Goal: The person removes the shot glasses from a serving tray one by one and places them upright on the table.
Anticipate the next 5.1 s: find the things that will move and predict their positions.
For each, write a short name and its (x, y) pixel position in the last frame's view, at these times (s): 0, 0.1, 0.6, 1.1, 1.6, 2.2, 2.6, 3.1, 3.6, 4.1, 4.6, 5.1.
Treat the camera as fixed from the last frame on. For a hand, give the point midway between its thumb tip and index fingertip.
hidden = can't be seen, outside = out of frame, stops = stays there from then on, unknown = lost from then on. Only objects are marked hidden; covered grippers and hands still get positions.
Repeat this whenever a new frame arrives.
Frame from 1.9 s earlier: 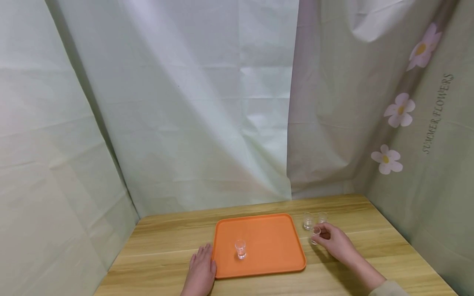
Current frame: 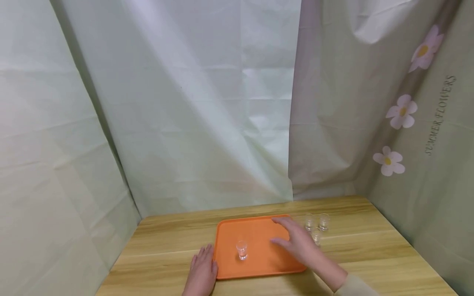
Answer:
clear shot glass: (242, 251) (242, 251) (242, 251) (242, 251) (242, 251) (242, 252) (242, 252) (243, 252) (247, 250) (259, 247) (273, 243) (290, 241)
right hand: (263, 231) (258, 232) (242, 240) (234, 244) (232, 247) (232, 254) (232, 254) (234, 253) (237, 252) (249, 248) (264, 244) (279, 242)

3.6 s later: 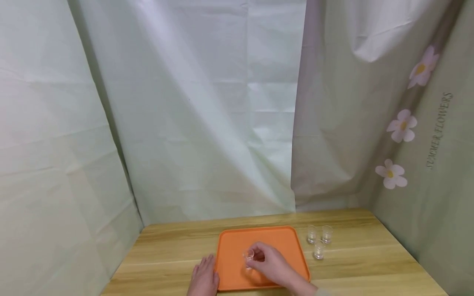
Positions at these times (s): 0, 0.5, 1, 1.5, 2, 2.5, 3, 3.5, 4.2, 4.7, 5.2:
clear shot glass: (249, 260) (261, 256) (276, 253) (292, 251) (303, 248) (315, 247) (328, 244) (337, 244) (337, 247) stops
right hand: (239, 261) (251, 258) (266, 254) (282, 252) (293, 248) (304, 247) (318, 245) (328, 242) (328, 246) stops

